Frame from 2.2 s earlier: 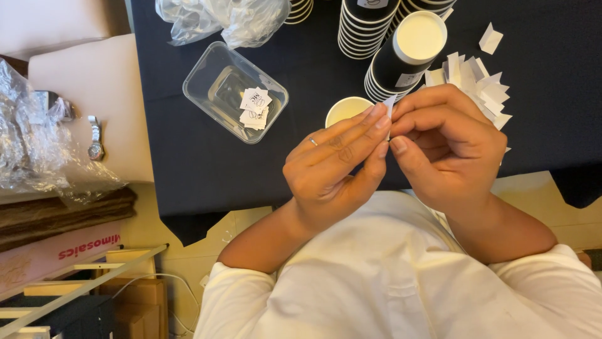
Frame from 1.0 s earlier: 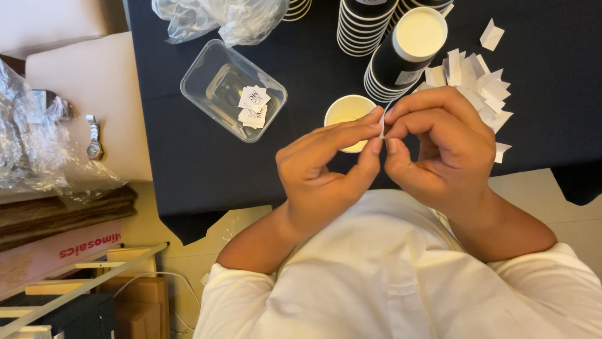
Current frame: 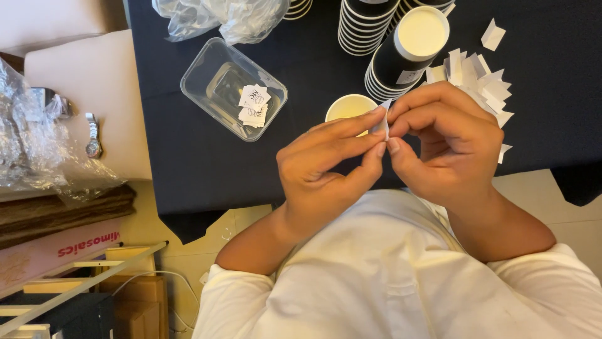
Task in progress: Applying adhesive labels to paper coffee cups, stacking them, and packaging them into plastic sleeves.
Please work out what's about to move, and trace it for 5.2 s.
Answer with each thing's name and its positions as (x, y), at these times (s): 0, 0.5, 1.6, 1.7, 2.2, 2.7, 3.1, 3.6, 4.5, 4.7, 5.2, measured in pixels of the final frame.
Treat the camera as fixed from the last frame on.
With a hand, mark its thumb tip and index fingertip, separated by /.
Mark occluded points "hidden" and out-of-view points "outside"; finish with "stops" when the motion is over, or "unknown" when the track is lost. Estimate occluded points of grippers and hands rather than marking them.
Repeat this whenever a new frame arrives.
white MC logo label: (384, 120) (381, 132) (372, 121) (373, 121) (367, 124) (378, 111) (378, 106) (377, 107) (371, 142) (392, 105) (381, 113)
black paper cup: hidden hidden hidden hidden hidden hidden hidden hidden hidden (354, 146) (347, 123)
black paper cup: (351, 111) (351, 111) (351, 111) (351, 111) (351, 111) (351, 111) (351, 111) (351, 111) (351, 111) (351, 111) (340, 76)
left hand: (382, 140)/(383, 136) (373, 134)/(374, 136) (362, 121)/(365, 123) (361, 120)/(366, 124) (353, 113)/(352, 116) (358, 116)/(354, 120) (371, 117)/(366, 101) (369, 116)/(364, 104) (363, 141)/(360, 101) (376, 163)/(338, 84) (326, 90)/(358, 90)
right hand: (386, 130)/(392, 132) (385, 132)/(389, 139) (379, 125)/(397, 100) (366, 150)/(400, 96) (384, 136)/(415, 71) (380, 108)/(415, 58) (385, 104)/(420, 47) (370, 115)/(418, 51) (378, 138)/(357, 110) (394, 103)/(389, 94) (385, 110)/(387, 104)

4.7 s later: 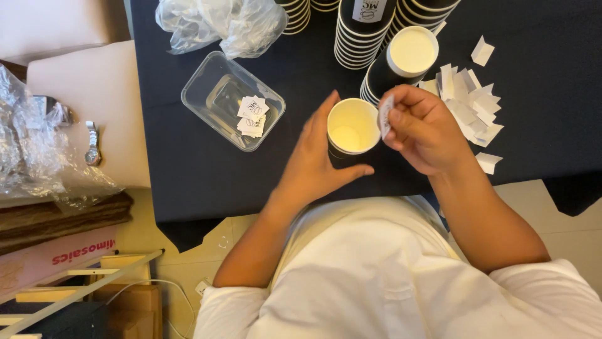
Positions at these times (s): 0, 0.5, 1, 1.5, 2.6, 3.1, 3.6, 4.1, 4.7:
white MC logo label: (386, 117) (376, 124) (379, 134) (379, 131) (356, 124) (362, 134) (348, 129) (367, 139) (358, 132)
black paper cup: (350, 156) (343, 134) (342, 127) (327, 136) (342, 123) (353, 127) (345, 126) (361, 135) (348, 130)
black paper cup: (354, 127) (336, 92) (337, 83) (314, 96) (343, 83) (354, 85) (344, 83) (360, 93) (341, 89)
left hand: (371, 173)/(334, 97) (323, 102)/(354, 102) (350, 128)/(342, 91) (341, 155)/(333, 106) (355, 117)/(334, 93) (358, 122)/(342, 94) (341, 119)/(335, 89) (361, 133)/(343, 85) (363, 133)/(330, 84)
right hand: (388, 115)/(383, 107) (380, 121)/(382, 115) (381, 135)/(388, 131) (384, 130)/(387, 129) (357, 124)/(362, 123) (373, 133)/(373, 129) (432, 124)/(430, 117) (393, 122)/(375, 81) (365, 129)/(364, 74)

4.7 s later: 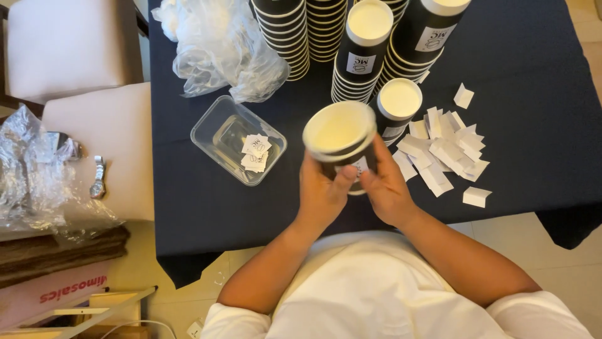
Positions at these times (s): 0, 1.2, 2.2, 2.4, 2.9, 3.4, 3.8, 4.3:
white MC logo label: (356, 169) (349, 207) (411, 180) (431, 134) (412, 133) (397, 131) stops
black paper cup: (346, 168) (362, 191) (438, 157) (464, 105) (397, 106) stops
black paper cup: (340, 132) (322, 171) (330, 161) (339, 174) (335, 172) (335, 172) (329, 149) (326, 151)
white MC logo label: hidden hidden hidden hidden hidden (260, 142) (255, 141) (300, 141)
white MC logo label: hidden hidden hidden hidden hidden (251, 148) (241, 126) (238, 134)
left hand: (360, 171)/(329, 127) (333, 189)/(331, 144) (312, 149)/(305, 131) (361, 186)/(347, 147) (266, 152)/(257, 134) (268, 158)/(255, 135) (260, 154)/(252, 132) (300, 146)/(299, 126)
right hand: (362, 168)/(359, 119) (350, 223)/(374, 172) (436, 188)/(505, 138) (446, 132)/(516, 69) (376, 128)/(409, 62) (340, 209)/(357, 146) (342, 173)/(354, 123) (353, 177)/(379, 152)

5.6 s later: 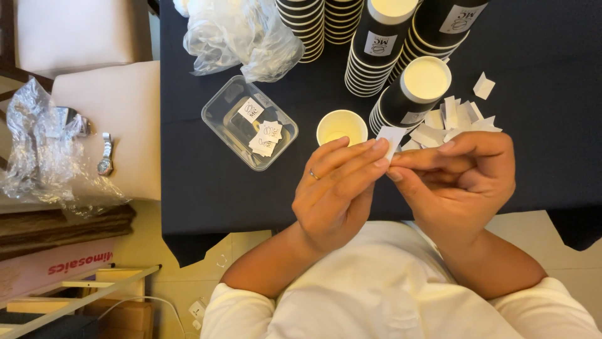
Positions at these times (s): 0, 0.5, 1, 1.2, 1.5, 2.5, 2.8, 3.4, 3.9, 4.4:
white MC logo label: (389, 142) (390, 142) (389, 143) (388, 142) (387, 142) (385, 137) (387, 138) (378, 161) (370, 145) (365, 142)
left hand: (370, 171)/(382, 164) (372, 174)/(384, 167) (373, 172)/(384, 167) (373, 173)/(383, 166) (372, 174)/(383, 167) (374, 167)/(383, 162) (384, 169)/(384, 163) (365, 161)/(356, 156) (366, 158)/(367, 154) (362, 151)/(361, 147)
right hand: (392, 166)/(448, 155) (395, 169)/(452, 156) (394, 169)/(451, 157) (393, 169)/(449, 157) (394, 169)/(447, 157) (393, 159)/(442, 138) (395, 158)/(450, 142) (386, 172)/(444, 168) (387, 160)/(440, 148) (378, 154)/(404, 129)

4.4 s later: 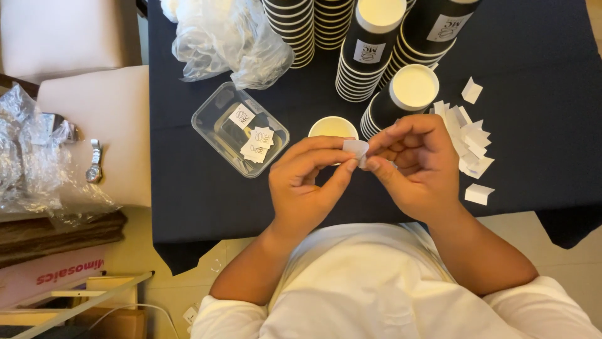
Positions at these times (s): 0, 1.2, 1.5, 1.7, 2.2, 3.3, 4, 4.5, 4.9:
black paper cup: (333, 130) (333, 130) (333, 130) (333, 130) (333, 130) (345, 153) (342, 147) (343, 137) (341, 142)
white MC logo label: (357, 151) (364, 139) (365, 139) (365, 140) (363, 145) (354, 207) (350, 209) (367, 180) (361, 163)
left hand: (354, 160)/(353, 156) (356, 147)/(350, 135) (360, 147)/(352, 136) (363, 152)/(354, 138) (354, 149)/(358, 148) (329, 133)/(362, 147) (350, 169)/(335, 131) (312, 147)/(319, 116) (337, 148)/(349, 125)
right hand: (370, 162)/(395, 137) (369, 151)/(394, 118) (377, 145)/(401, 113) (375, 144)/(407, 115) (371, 154)/(404, 126) (356, 203)/(353, 181) (356, 205)/(357, 186) (367, 175)/(368, 159) (366, 159)/(371, 144)

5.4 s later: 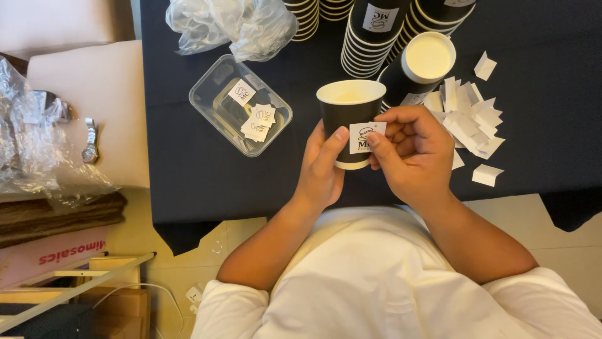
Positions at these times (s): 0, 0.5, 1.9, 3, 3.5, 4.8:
black paper cup: (350, 121) (346, 121) (452, 93) (334, 133) (336, 113) (336, 133)
white MC logo label: (367, 137) (357, 136) hidden (335, 132) (341, 111) (335, 131)
stack of black paper cups: (411, 78) (411, 78) (411, 78) (332, 79) (323, 57) (333, 74)
left hand: (348, 131)/(359, 112) (352, 127)/(359, 114) (400, 164)/(362, 92) (326, 56)/outside (336, 74)/(329, 40) (349, 89)/(341, 53)
right hand: (371, 133)/(378, 120) (385, 128)/(369, 117) (472, 148)/(517, 54) (336, 136)/(345, 75) (335, 103)/(339, 48) (331, 110)/(331, 70)

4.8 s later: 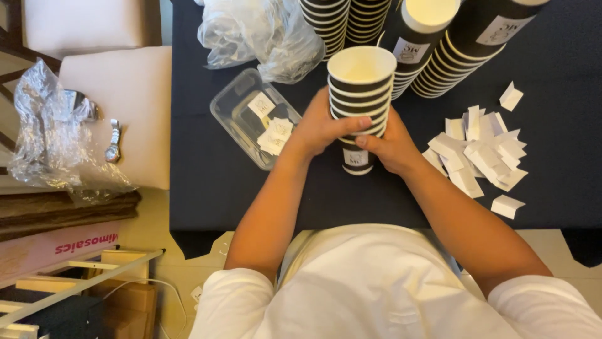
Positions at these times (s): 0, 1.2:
white MC logo label: (356, 157) (348, 168)
stack of black paper cups: (360, 106) (355, 119)
left hand: (374, 120)/(367, 84) (360, 121)/(359, 78)
right hand: (353, 136)/(356, 97) (357, 133)/(361, 85)

